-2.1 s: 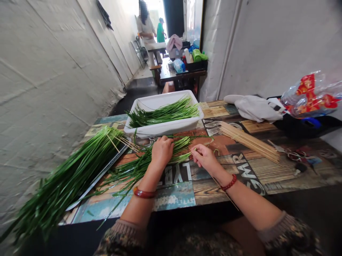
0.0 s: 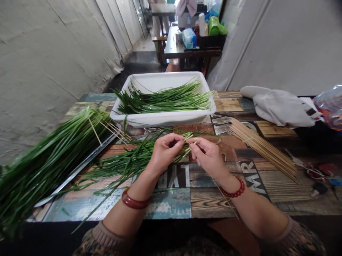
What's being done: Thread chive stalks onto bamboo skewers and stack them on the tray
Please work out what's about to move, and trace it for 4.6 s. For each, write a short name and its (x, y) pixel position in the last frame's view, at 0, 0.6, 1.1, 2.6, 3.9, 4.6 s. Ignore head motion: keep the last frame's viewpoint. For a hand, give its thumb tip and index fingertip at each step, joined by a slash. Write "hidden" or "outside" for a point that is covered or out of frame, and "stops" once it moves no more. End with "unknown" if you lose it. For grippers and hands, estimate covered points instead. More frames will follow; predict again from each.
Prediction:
small bunch of chives: (132, 173) (133, 172) (132, 172) (129, 175) stops
left hand: (185, 142)/(186, 142) (184, 142)/(187, 143) (185, 143)/(188, 145) (187, 146)/(185, 153) (179, 141)/(181, 143) (180, 140)/(183, 141)

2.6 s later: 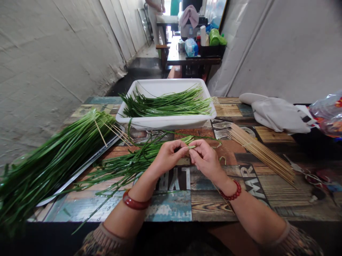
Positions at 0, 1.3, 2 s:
left hand: (189, 148)/(187, 155) (181, 144)/(182, 146) (182, 143)/(185, 144)

